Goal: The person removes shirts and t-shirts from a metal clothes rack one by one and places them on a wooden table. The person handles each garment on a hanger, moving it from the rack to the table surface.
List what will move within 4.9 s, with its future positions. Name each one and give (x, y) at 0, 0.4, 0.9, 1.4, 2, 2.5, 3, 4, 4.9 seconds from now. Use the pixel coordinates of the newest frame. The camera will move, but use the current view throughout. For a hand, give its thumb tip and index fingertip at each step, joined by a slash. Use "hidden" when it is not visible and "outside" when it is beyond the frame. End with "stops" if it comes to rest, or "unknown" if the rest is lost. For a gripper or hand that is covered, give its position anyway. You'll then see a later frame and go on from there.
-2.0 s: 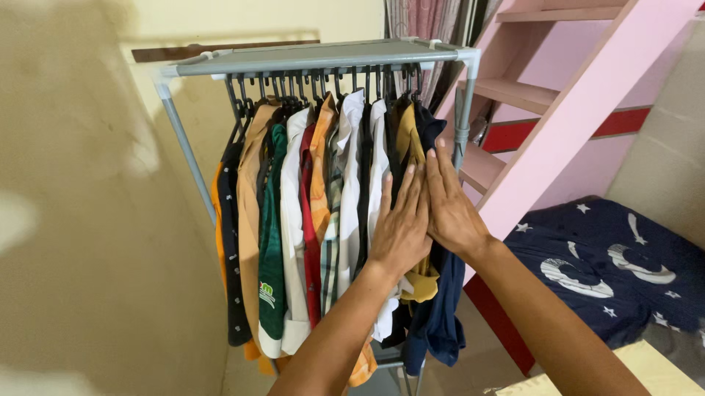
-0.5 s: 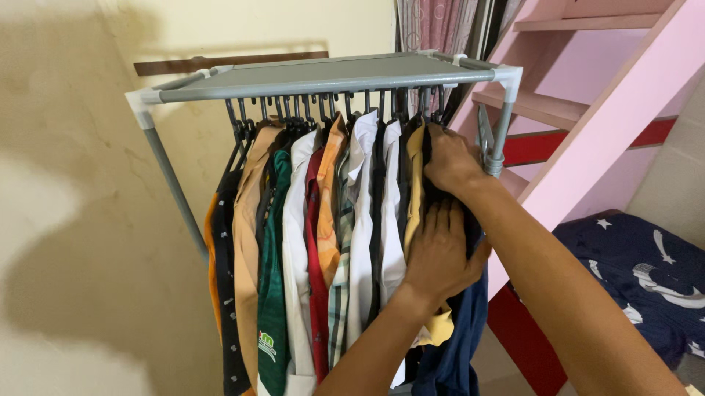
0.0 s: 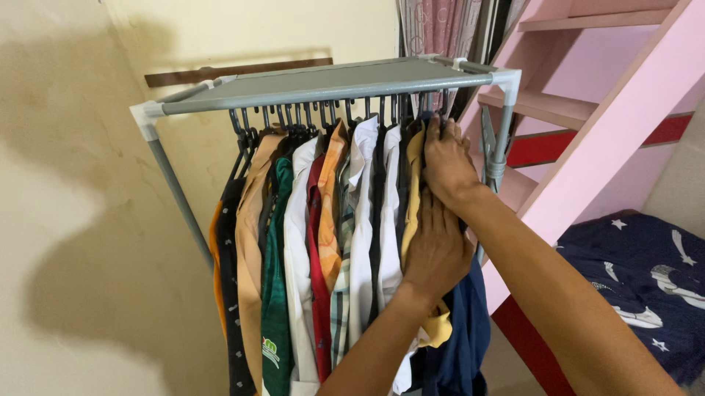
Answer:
navy blue shirt on a hanger: (465, 291) (464, 290) (472, 300) (495, 326) outside outside hidden hidden outside
left hand: (469, 234)/(449, 192) (464, 238)/(449, 196) (475, 263)/(457, 203) (488, 280)/(480, 235) (520, 368)/(503, 309) outside outside unknown
right hand: (436, 163)/(441, 115) (440, 162)/(445, 113) (449, 182)/(450, 125) (458, 202)/(455, 147) (491, 264)/(485, 190) outside unknown

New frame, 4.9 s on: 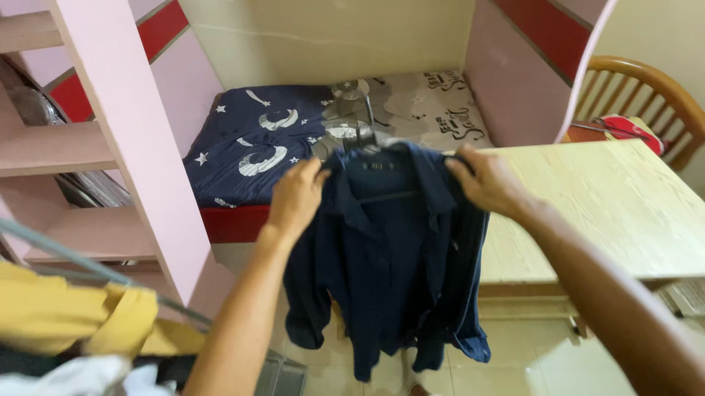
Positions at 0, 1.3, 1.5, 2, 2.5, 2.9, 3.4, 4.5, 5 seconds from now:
navy blue shirt on a hanger: (388, 255) (384, 234) (386, 234) (381, 229) (423, 304) stops
mustard yellow shirt on a hanger: (83, 314) (83, 314) (83, 314) (83, 314) (83, 314) (83, 314) (83, 314) (39, 304) outside
left hand: (325, 173)/(321, 168) (345, 199)/(347, 185) (354, 208)/(350, 188) (359, 206)/(346, 190) (329, 249)/(300, 228) (135, 363)/(94, 344) outside outside (22, 282)/outside
right hand: (449, 162)/(460, 164) (412, 177)/(418, 178) (416, 184)/(418, 179) (396, 184)/(400, 168) (347, 216)/(342, 189) (92, 308)/(48, 272) outside outside outside

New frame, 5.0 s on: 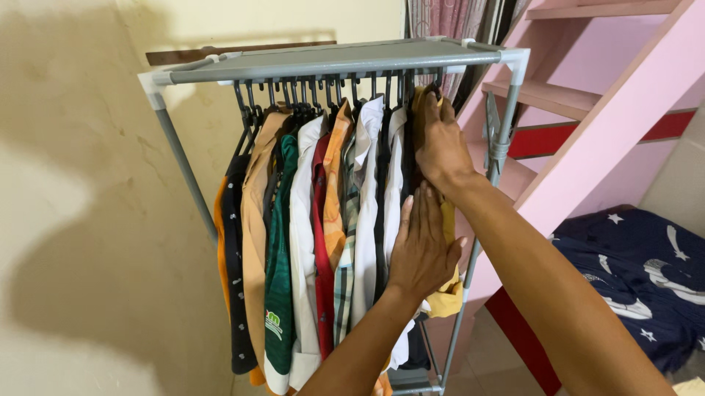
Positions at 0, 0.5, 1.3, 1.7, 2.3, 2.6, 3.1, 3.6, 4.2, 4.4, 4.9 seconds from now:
mustard yellow shirt on a hanger: (446, 220) (455, 248) (512, 323) outside outside hidden hidden outside outside outside outside
left hand: (462, 238)/(431, 192) (465, 256)/(439, 201) (466, 244)/(448, 206) (582, 259)/(592, 203) outside unknown
right hand: (433, 148)/(432, 88) (447, 174)/(443, 108) (579, 269)/(553, 185) outside unknown

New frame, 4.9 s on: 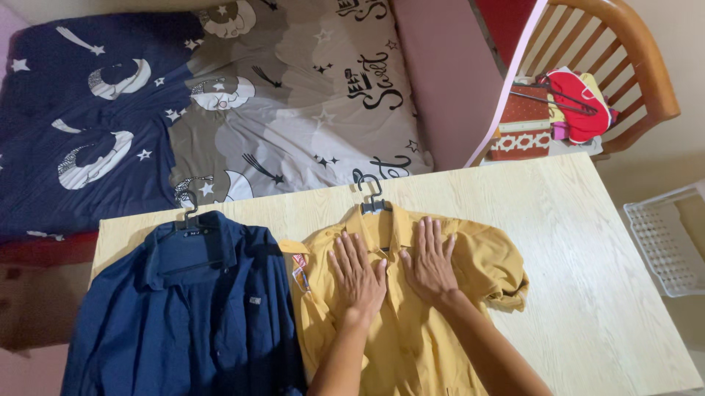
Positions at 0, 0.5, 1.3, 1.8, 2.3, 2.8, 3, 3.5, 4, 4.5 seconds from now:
mustard yellow shirt on a hanger: (399, 308) (409, 298) stops
left hand: (383, 258)/(353, 233) (407, 277)/(381, 251) outside outside outside outside unknown
right hand: (403, 251)/(424, 222) (414, 282)/(429, 247) outside/(458, 389) outside outside outside unknown

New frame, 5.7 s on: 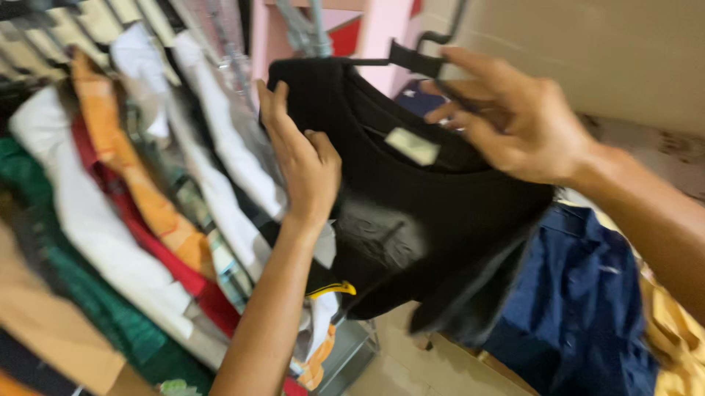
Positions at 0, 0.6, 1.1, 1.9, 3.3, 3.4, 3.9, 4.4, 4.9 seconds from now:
black Paris t-shirt on a hanger: (408, 209) (588, 243) outside (567, 258) (565, 245) (565, 248) (584, 255) stops
left hand: (309, 130)/(281, 80) (599, 104)/(583, 94) (688, 92)/(664, 91) (521, 181)/(514, 179) (528, 242)/(520, 218) (527, 249)/(514, 223) (480, 229)/(465, 195) (386, 183)/(376, 143) (332, 151)/(307, 93)
right hand: (466, 119)/(455, 52) outside outside (630, 212)/(646, 215) (575, 257)/(582, 237) (574, 259)/(587, 239) (486, 244)/(493, 214) (386, 163)/(386, 121) (244, 58)/(215, 0)

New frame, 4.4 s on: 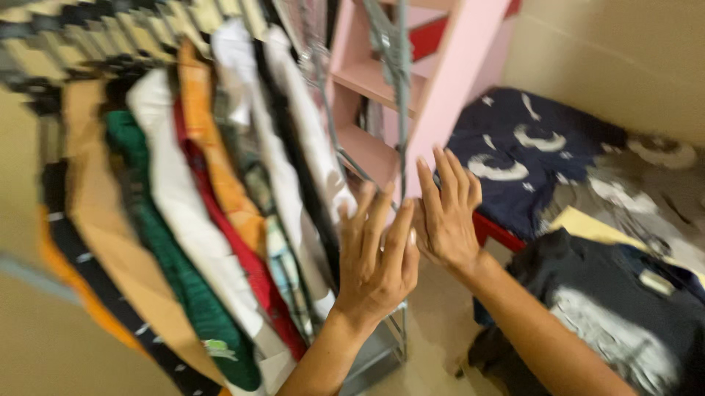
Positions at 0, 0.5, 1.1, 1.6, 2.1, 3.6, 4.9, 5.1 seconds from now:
white shirt with a chest badge on a hanger: (314, 137) (314, 137) (346, 144) (393, 185) (445, 243) outside outside outside
left hand: (407, 230)/(402, 195) (361, 192)/(344, 144) (338, 194)/(310, 147) (365, 168)/(338, 115) (403, 142)/(412, 71) outside outside outside
right hand: (417, 204)/(423, 166) (301, 94)/(285, 41) (351, 82)/(320, 17) (392, 133)/(369, 62) (495, 185)/(470, 111) unknown

